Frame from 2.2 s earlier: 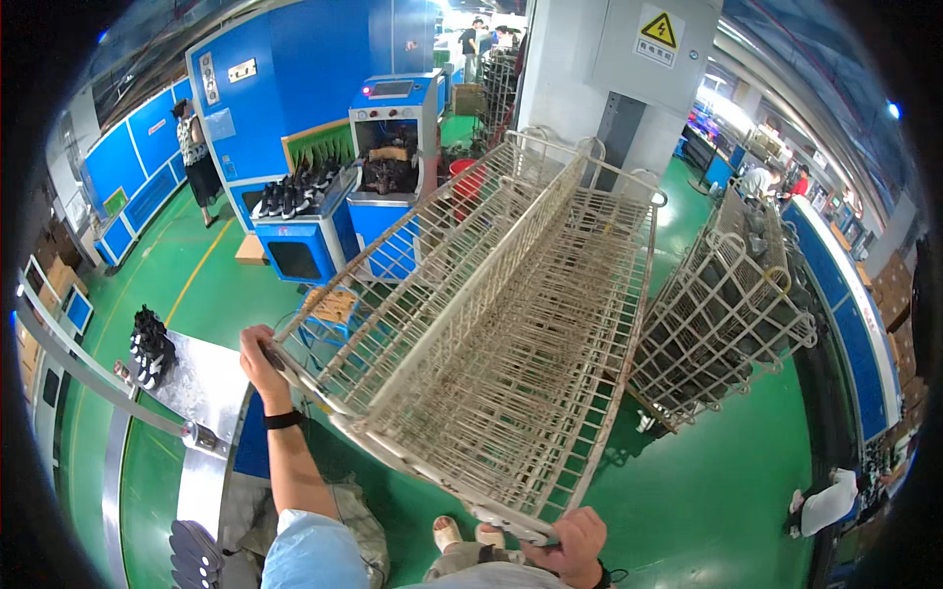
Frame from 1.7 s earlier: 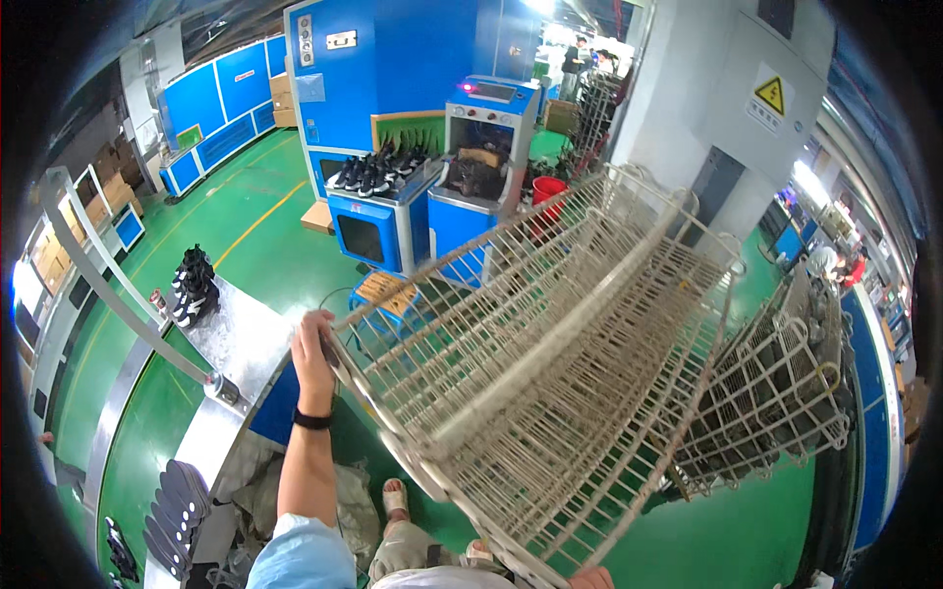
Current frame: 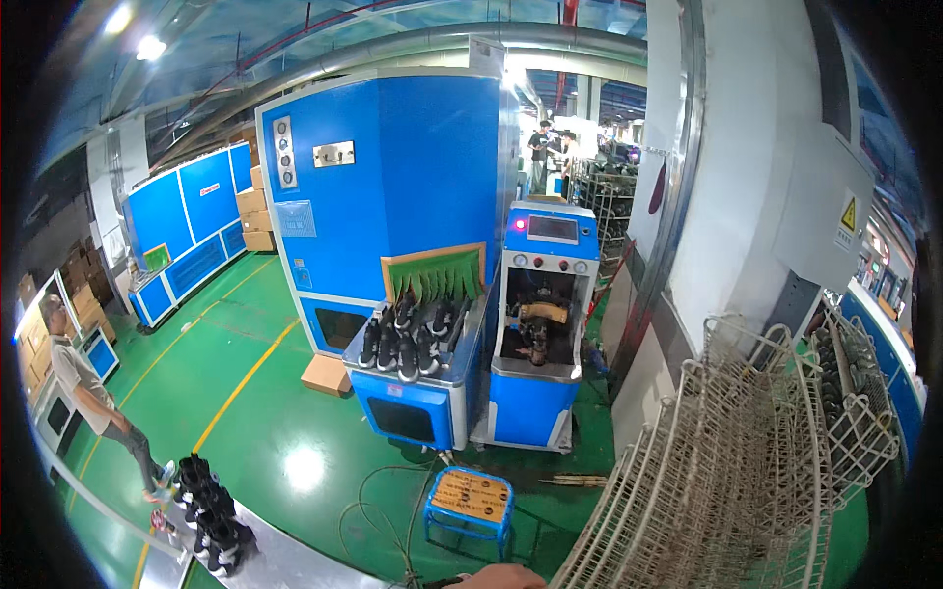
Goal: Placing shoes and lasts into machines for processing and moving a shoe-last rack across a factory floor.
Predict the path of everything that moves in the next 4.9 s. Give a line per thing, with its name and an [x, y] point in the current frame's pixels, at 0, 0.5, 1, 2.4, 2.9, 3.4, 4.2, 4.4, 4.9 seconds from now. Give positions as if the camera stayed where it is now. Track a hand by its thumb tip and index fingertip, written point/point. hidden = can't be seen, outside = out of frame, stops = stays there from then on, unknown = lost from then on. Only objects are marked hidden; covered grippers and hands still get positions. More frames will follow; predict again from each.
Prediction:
white wire shoe-last rack: [715, 479] [703, 464] [733, 445] [756, 467] [723, 429] [716, 407] [714, 470] stops
left hand: outside [471, 540]/[458, 542] [595, 501]/[595, 492] [703, 459]/[710, 453] [673, 461]/[683, 454] [669, 459]/[680, 456] [435, 363]/[415, 357] [436, 365]/[422, 358] [436, 353]/[421, 349]
right hand: outside outside/[739, 581] [731, 571]/[743, 563] outside outside [630, 561]/[630, 565] [535, 411]/[540, 415] [522, 407]/[528, 411] [512, 381]/[516, 383]

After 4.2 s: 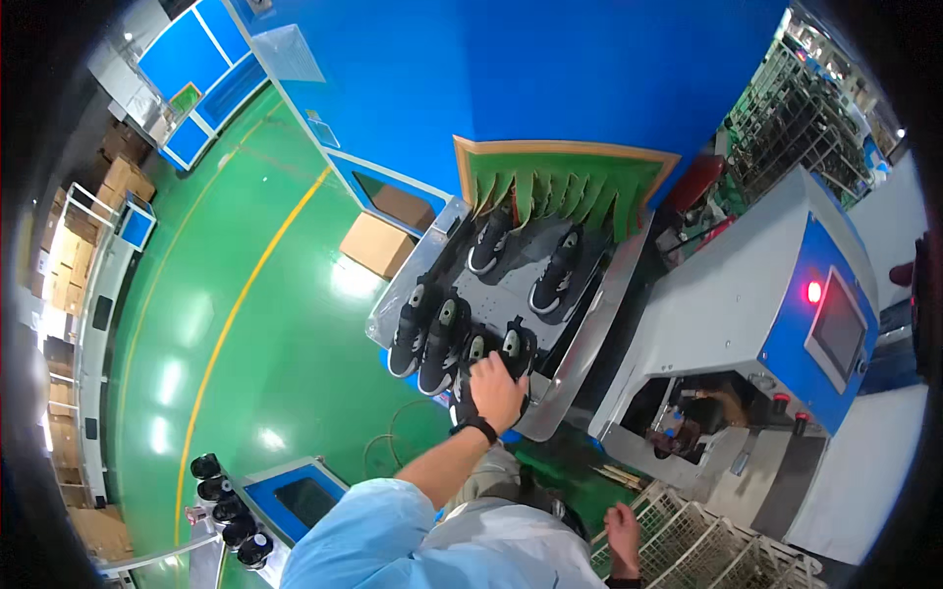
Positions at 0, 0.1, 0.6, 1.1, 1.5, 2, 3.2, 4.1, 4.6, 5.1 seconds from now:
black sneaker with white stripes: [514, 365] [513, 361] [525, 373] [701, 448] [675, 519] [683, 525] [712, 445] [596, 495] [670, 501] [609, 474]
green shoe last: [511, 345] [512, 346] [521, 352] [576, 403] [619, 441] [666, 484] hidden [677, 443] outside [794, 574]
left hand: [523, 378]/[494, 356] [525, 377]/[505, 360] [528, 381]/[506, 359] [669, 474]/[679, 432] [634, 521]/[638, 501] [645, 550]/[638, 543] [627, 464]/[615, 460] [599, 473]/[599, 479] [659, 509]/[652, 484] [590, 481]/[584, 467]
right hand: [611, 512]/[615, 504] [599, 510]/[605, 501] [609, 488]/[616, 474] [679, 486]/[690, 430] [656, 521]/[688, 470] [685, 521]/[685, 491] [694, 434]/[742, 417] [668, 457]/[681, 447] outside outside/[807, 582]

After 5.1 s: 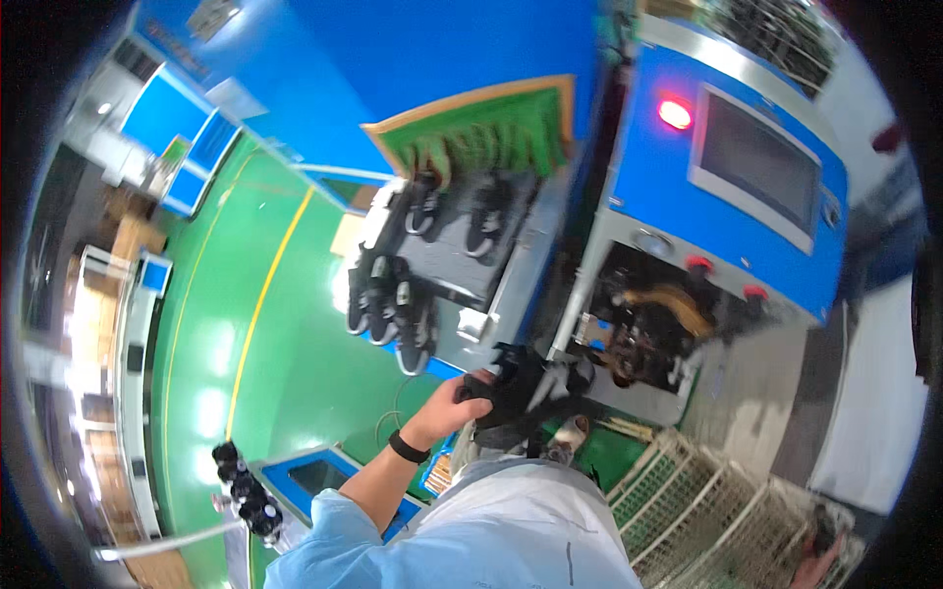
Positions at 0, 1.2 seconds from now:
left hand: [498, 403]/[499, 392] [404, 331]/[375, 311]
right hand: [829, 553]/[840, 541] [504, 405]/[508, 382]

